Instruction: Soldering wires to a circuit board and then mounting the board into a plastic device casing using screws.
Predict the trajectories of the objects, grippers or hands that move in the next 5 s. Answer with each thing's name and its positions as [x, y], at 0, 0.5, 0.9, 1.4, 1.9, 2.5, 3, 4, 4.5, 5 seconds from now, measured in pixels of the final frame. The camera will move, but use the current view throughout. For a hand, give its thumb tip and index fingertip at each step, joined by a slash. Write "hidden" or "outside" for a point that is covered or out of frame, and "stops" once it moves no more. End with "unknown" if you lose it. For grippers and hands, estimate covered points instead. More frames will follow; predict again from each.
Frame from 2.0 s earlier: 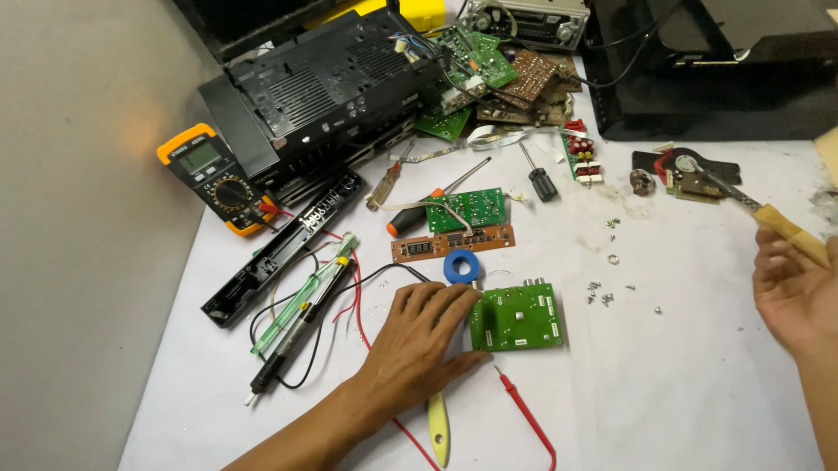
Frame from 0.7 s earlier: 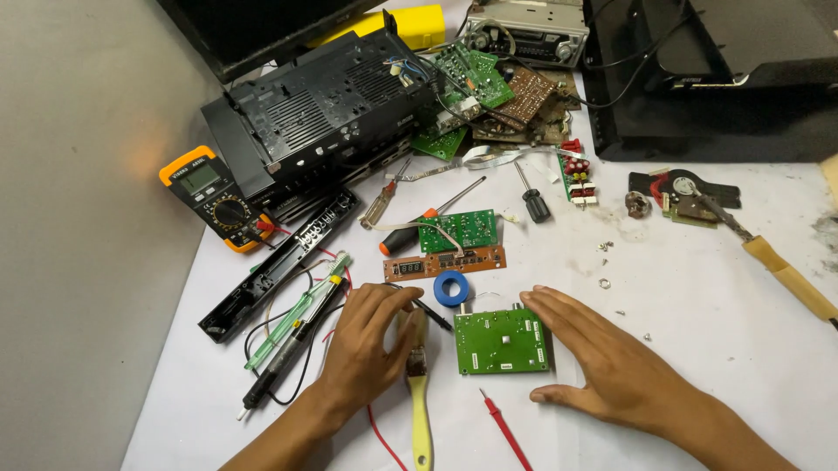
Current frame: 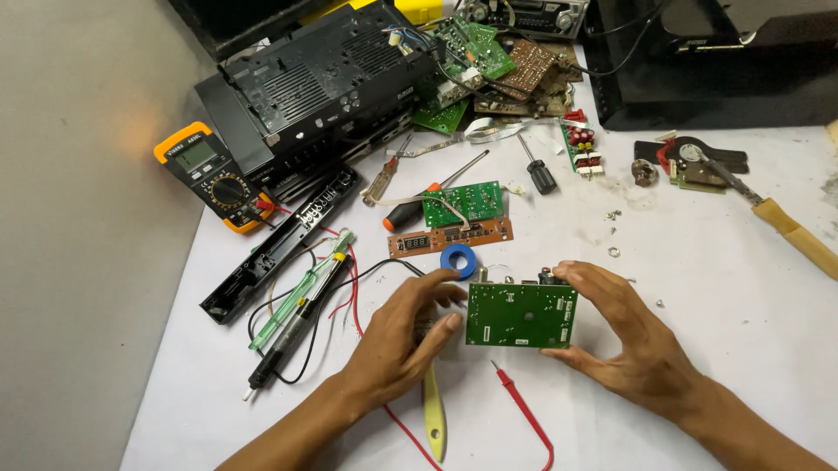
black plastic device casing: [325, 76] [325, 76] [325, 76] [325, 76] [325, 76] [325, 71] [332, 64] [391, 165] [464, 218] [499, 249]
left hand: [456, 318]/[457, 277] [465, 333]/[473, 306] [474, 350]/[478, 300] [477, 348]/[482, 297] [476, 345]/[483, 297] [246, 108]/[220, 111] [248, 80]/[224, 86] [392, 258]/[376, 222] [499, 329]/[503, 329] [374, 246]/[448, 244]
right hand: [546, 354]/[573, 277] [550, 371]/[587, 281] [561, 367]/[594, 274] [560, 360]/[602, 273] [560, 361]/[596, 275] [547, 349]/[546, 277] [547, 344]/[543, 273] [550, 347]/[539, 275] [541, 324]/[522, 279] [613, 283]/[582, 256]

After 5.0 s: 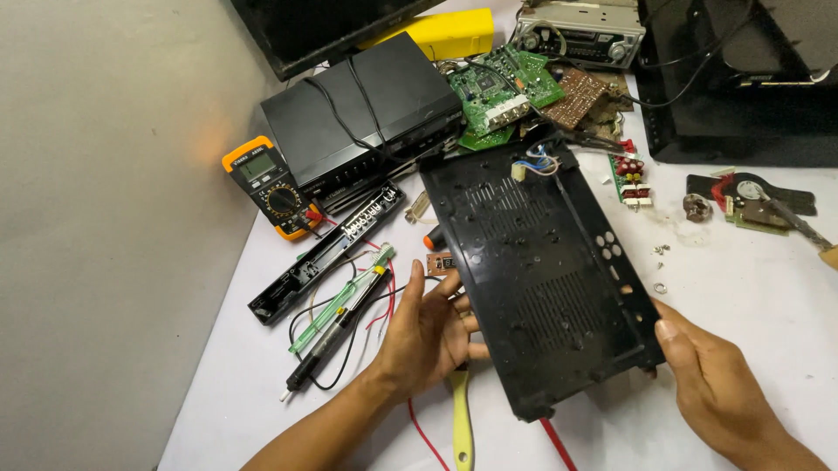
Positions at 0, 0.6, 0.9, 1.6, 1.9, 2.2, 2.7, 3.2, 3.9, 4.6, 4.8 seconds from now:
green circuit board with metal ports: hidden hidden hidden [629, 342] [648, 306] [699, 293] [725, 299] [740, 328] [624, 362] [555, 317] [564, 327]
black plastic device casing: [540, 275] [498, 288] [499, 283] [501, 286] [498, 284] [500, 287] [500, 286] [497, 290] stops
left hand: [420, 264]/[492, 267] [470, 289]/[479, 305] [464, 283]/[483, 280] [466, 284]/[485, 283] [463, 284]/[482, 280] [466, 285]/[486, 283] [467, 285]/[485, 280] [472, 291]/[488, 285] [503, 329]/[509, 308] [509, 328]/[518, 303] [508, 326]/[515, 304]
right hand: [663, 321]/[629, 289] [632, 354]/[615, 301] [612, 374]/[605, 301] [619, 382]/[618, 290] [669, 356]/[703, 253] [729, 339]/[797, 226] [767, 334]/[810, 225] [817, 305]/[735, 229] [614, 365]/[605, 303] [518, 331]/[540, 266] [580, 334]/[588, 289]

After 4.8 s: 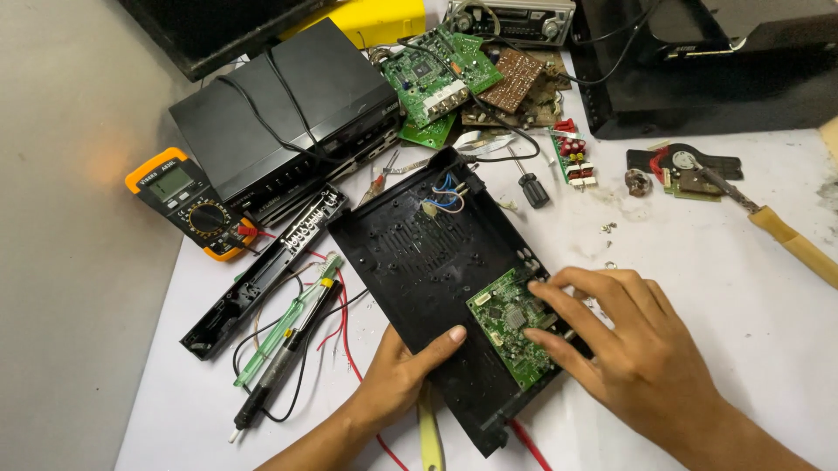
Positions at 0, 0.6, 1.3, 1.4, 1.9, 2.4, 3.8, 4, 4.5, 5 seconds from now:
green circuit board with metal ports: [516, 327] [519, 330] [519, 331] [520, 326] [515, 317] [514, 320] [513, 328] [515, 329] [512, 346] [519, 338]
black plastic device casing: [449, 298] [455, 298] [456, 300] [457, 300] [459, 302] [460, 303] [466, 310] stops
right hand: [532, 332]/[536, 285] [570, 333]/[555, 311] [565, 329]/[549, 321] [555, 326]/[548, 319] [541, 318]/[543, 313] [541, 324]/[540, 315] [594, 326]/[521, 329] [568, 324]/[527, 332] [569, 336]/[530, 345] [565, 343]/[532, 339]

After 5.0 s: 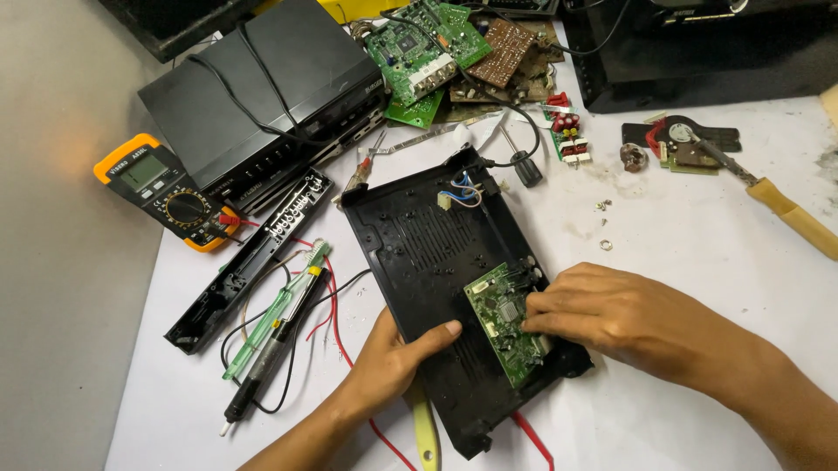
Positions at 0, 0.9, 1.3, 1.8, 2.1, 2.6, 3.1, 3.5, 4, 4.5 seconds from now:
green circuit board with metal ports: [511, 323] [515, 317] [509, 308] [473, 303] [463, 310] [471, 310] stops
black plastic device casing: [460, 298] [461, 300] [462, 283] [435, 270] [427, 276] [435, 276] stops
left hand: [456, 323]/[461, 300] [457, 327]/[461, 302] [442, 308]/[413, 250] [413, 284]/[394, 231] [471, 369]/[426, 255] [454, 371]/[429, 272] [453, 369]/[432, 268] stops
right hand: [558, 327]/[524, 324] [547, 288]/[551, 246] [543, 291]/[532, 248] [499, 297]/[503, 240] [487, 310]/[495, 244] [501, 313]/[511, 250] [506, 330]/[514, 254] [512, 340]/[517, 259] stops

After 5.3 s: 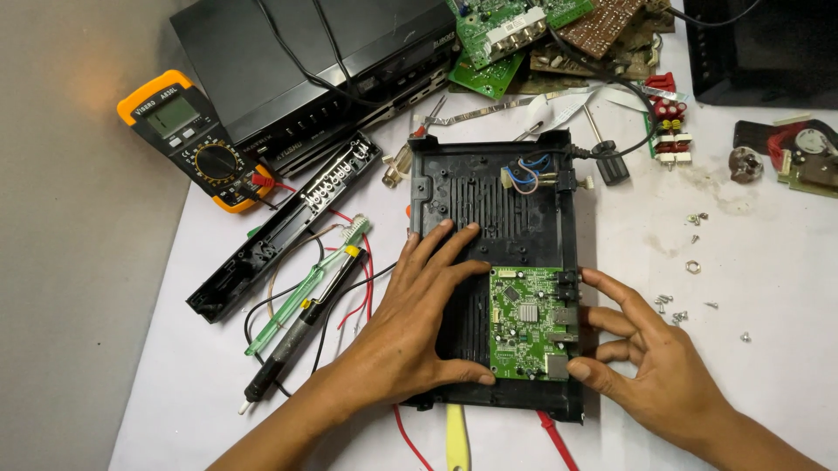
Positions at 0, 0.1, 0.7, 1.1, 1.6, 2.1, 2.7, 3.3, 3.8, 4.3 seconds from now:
green circuit board with metal ports: [529, 323] [529, 323] [529, 323] [528, 325] [520, 336] [522, 333] [529, 326] [506, 314] [499, 309] [498, 299]
black plastic device casing: [495, 277] [495, 277] [495, 278] [493, 277] [494, 280] [494, 279] [492, 276] [476, 262] [466, 262] [468, 250]
left hand: [499, 384]/[489, 271] [498, 383]/[490, 272] [498, 384]/[487, 269] [498, 388]/[488, 272] [491, 407]/[476, 293] [496, 382]/[482, 284] [494, 367]/[501, 266] [509, 422]/[489, 254] [491, 397]/[471, 297] [485, 378]/[470, 295]
right hand: [572, 362]/[586, 270] [571, 365]/[586, 271] [572, 366]/[586, 269] [571, 363]/[584, 273] [570, 365]/[581, 289] [569, 366]/[579, 290] [568, 371]/[582, 271] [536, 362]/[554, 265] [538, 351]/[554, 256] [624, 332]/[637, 264]

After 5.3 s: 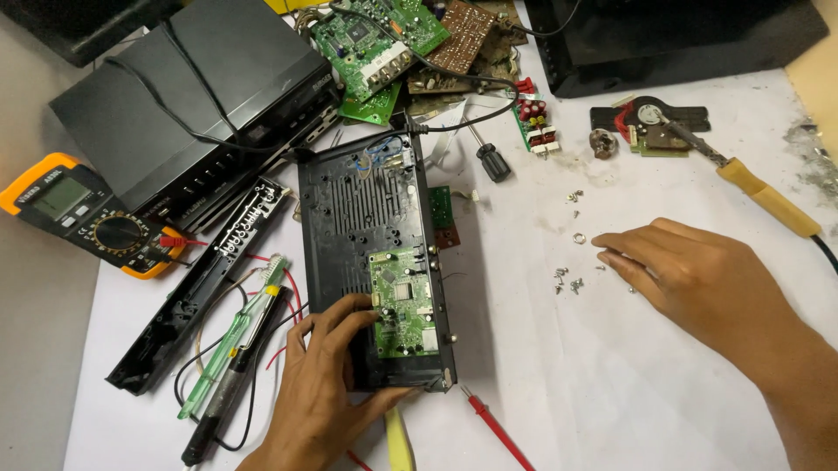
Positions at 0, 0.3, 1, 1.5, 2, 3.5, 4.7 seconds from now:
small metal ring nut: [579, 238] [579, 238] [579, 237] [582, 241] [585, 243] [457, 327] [460, 330]
left hand: [414, 388]/[370, 314] [406, 385]/[368, 311] [407, 383]/[366, 314] [412, 383]/[369, 311] [414, 382]/[366, 310] [415, 375]/[378, 317] [416, 373]/[380, 328]
right hand: [610, 253]/[605, 244] [640, 248]/[630, 237] [590, 246]/[581, 231] [585, 252]/[587, 239] [591, 256]/[584, 240] [464, 344]/[458, 331] [462, 342]/[460, 326]

